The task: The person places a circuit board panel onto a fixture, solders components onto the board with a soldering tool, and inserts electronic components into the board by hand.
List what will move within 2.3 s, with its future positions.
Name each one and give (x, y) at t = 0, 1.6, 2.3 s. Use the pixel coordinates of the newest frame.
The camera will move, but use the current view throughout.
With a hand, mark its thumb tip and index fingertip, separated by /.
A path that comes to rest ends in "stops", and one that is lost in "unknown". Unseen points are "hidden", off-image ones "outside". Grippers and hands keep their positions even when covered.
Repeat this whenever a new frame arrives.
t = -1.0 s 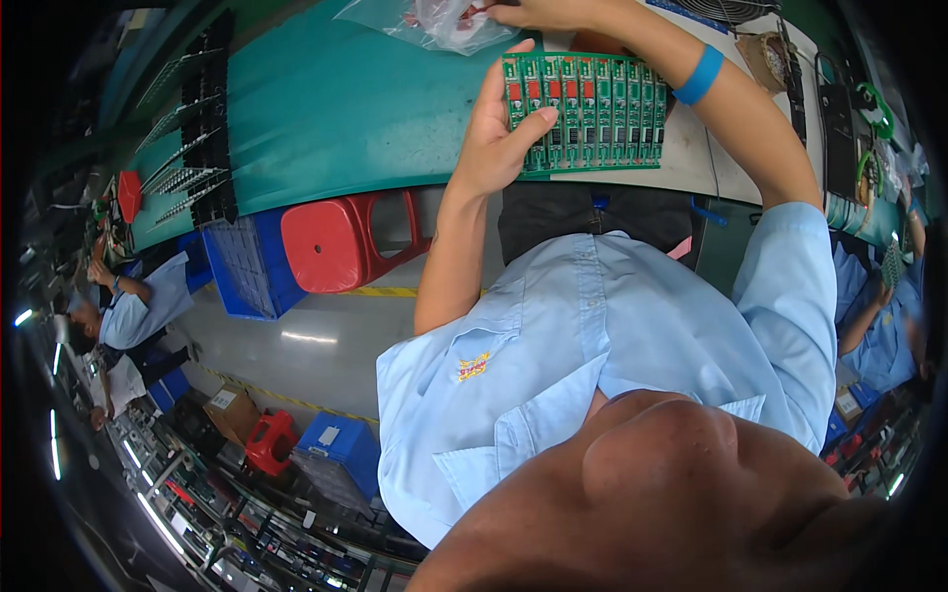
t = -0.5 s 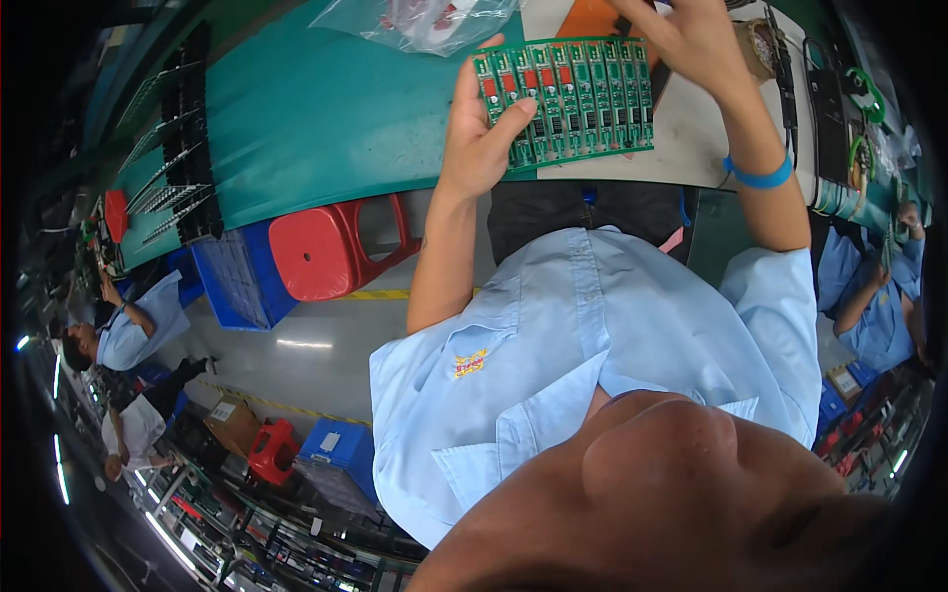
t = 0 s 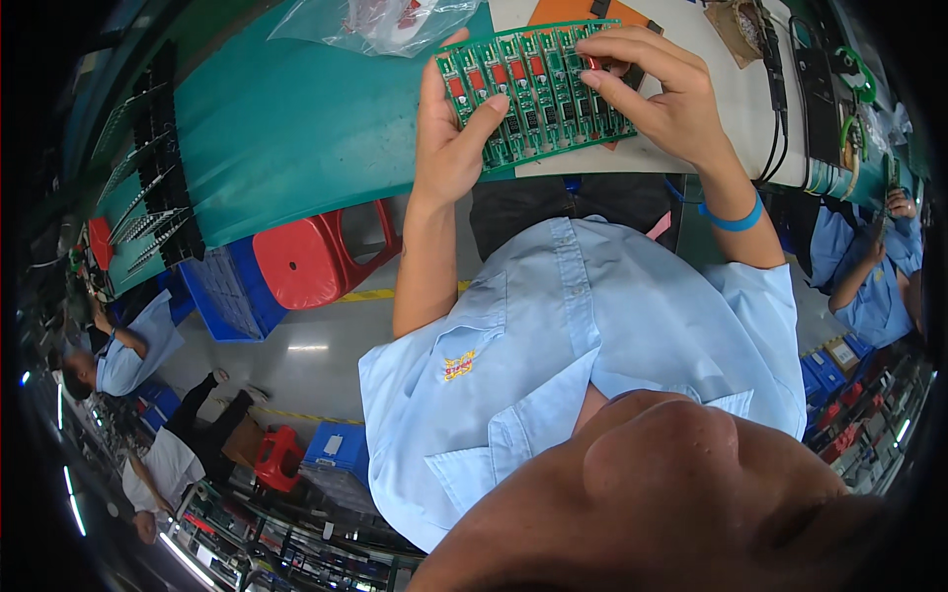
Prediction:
small red electronic component: (591, 64) (566, 66) (556, 63)
right hand: (590, 79)/(578, 54) (575, 58)/(565, 21) (562, 27)/(550, 10)

